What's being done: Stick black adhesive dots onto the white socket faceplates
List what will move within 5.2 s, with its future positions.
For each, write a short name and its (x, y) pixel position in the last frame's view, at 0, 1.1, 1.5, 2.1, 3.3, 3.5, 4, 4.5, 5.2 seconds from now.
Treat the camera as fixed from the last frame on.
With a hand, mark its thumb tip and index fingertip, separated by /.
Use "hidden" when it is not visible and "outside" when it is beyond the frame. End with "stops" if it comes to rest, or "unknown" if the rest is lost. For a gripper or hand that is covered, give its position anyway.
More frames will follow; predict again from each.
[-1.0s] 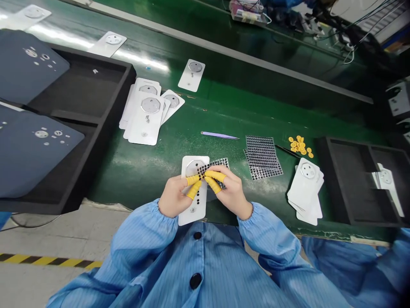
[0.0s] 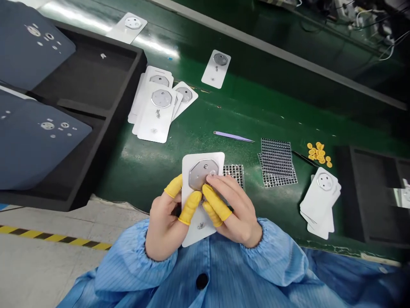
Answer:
white faceplate: (202, 199) (205, 208) (204, 202) (160, 185) (176, 186) (204, 197) (210, 200) (209, 200) (216, 195)
clear sheet of black adhesive dots: (233, 177) (233, 177) (233, 177) (225, 181) (222, 183) (235, 172) stops
left hand: (198, 201)/(198, 177) (208, 204)/(201, 179) (213, 190)/(205, 181) (170, 175)/(161, 155) (181, 178)/(178, 162) (197, 189)/(197, 176) (200, 198)/(209, 195) (206, 194)/(209, 191) (216, 188)/(214, 184)
right hand: (211, 208)/(203, 195) (217, 212)/(211, 190) (217, 194)/(229, 171) (221, 190)/(216, 179) (223, 176)/(219, 172) (217, 191)/(204, 183) (213, 202)/(208, 186) (213, 201)/(206, 178) (220, 186)/(230, 168)

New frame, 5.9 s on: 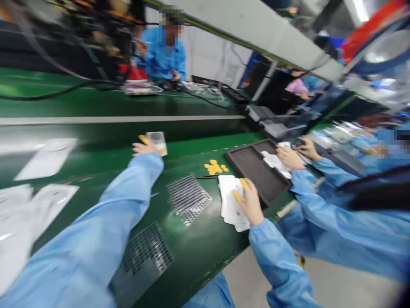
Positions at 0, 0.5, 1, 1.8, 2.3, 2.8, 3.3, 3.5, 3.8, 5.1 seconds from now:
white faceplate: (236, 202) (216, 207) stops
white faceplate: (135, 141) (124, 140) (109, 270) (144, 234) (54, 300) (146, 264) (145, 266) (147, 266) (149, 272) outside
clear sheet of black adhesive dots: (141, 264) (135, 260) (135, 258) (121, 272) (123, 270) (117, 265) (110, 257) (110, 257) hidden (124, 265)
right hand: (234, 191)/(239, 180) (152, 270)/(151, 251) (152, 274)/(137, 262) unknown

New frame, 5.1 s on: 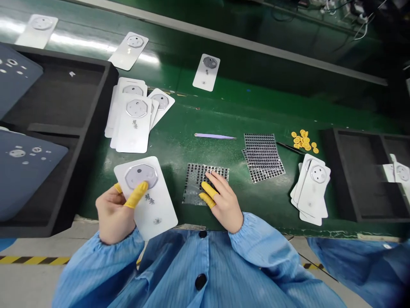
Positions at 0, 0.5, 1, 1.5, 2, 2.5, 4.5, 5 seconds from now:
white faceplate: (147, 198) (198, 207) (203, 209) (170, 193) (191, 207) (192, 211) hidden (198, 169)
clear sheet of black adhesive dots: (205, 184) (211, 181) (217, 180) (212, 187) (219, 179) stops
left hand: (149, 185)/(141, 180) (200, 192)/(200, 187) (202, 196)/(205, 188) (168, 182)/(148, 154) (185, 208)/(188, 192) (185, 203)/(192, 189) unknown
right hand: (206, 195)/(201, 183) (215, 205)/(211, 192) (210, 189)/(205, 182) (218, 176)/(214, 173) (195, 214)/(183, 198) (199, 210)/(185, 195) unknown

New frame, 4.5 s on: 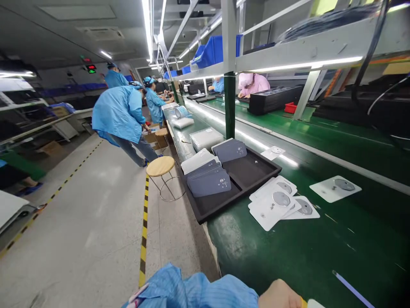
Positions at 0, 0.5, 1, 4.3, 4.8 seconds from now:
white faceplate: (335, 188) (335, 188) (335, 188) (300, 303) outside

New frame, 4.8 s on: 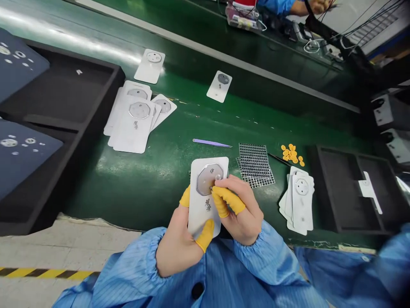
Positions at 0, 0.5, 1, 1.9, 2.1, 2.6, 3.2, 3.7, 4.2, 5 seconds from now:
white faceplate: (206, 198) (208, 190) (210, 190) (202, 201) (203, 201) (152, 193) (188, 203) (189, 197) (174, 197) (187, 203)
clear sheet of black adhesive dots: hidden (210, 178) (210, 178) (210, 178) (210, 178) (211, 184) (210, 190) (210, 188) (213, 177) (213, 177)
left hand: (213, 218)/(204, 180) (213, 216)/(209, 179) (216, 219)/(205, 177) (209, 203)/(208, 207) (209, 202)/(209, 205) (155, 185)/(149, 181) (197, 199)/(199, 192) (194, 196)/(201, 190) (181, 196)/(171, 172) (192, 210)/(193, 197)
right hand: (219, 197)/(215, 189) (217, 205)/(212, 191) (217, 209)/(212, 188) (212, 207)/(227, 188) (211, 208)/(227, 188) (207, 199)/(201, 190) (207, 201)/(201, 194) (203, 192)/(199, 187) (204, 191)/(198, 185) (194, 210)/(186, 190)

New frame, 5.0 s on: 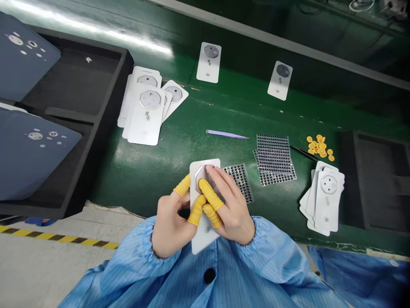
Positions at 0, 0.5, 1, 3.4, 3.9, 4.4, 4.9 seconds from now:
white faceplate: (205, 206) (209, 199) (212, 197) hidden hidden hidden hidden
white faceplate: (280, 80) (280, 80) (280, 80) (175, 169) (206, 189) (209, 190) (211, 185)
clear sheet of black adhesive dots: (237, 181) (237, 181) hidden (230, 186) (228, 189) (227, 187) (223, 197)
left hand: (206, 206)/(208, 192) (214, 187)/(209, 175) (216, 181)/(216, 180) (166, 172)/(171, 166) (216, 192)/(215, 189) (211, 197)/(219, 193) (206, 192)/(212, 189)
right hand: (209, 206)/(200, 185) (217, 189)/(230, 159) (218, 192)/(229, 161) (224, 191)/(217, 184) (228, 208)/(222, 195) (223, 193)/(210, 190) (222, 187)/(216, 178)

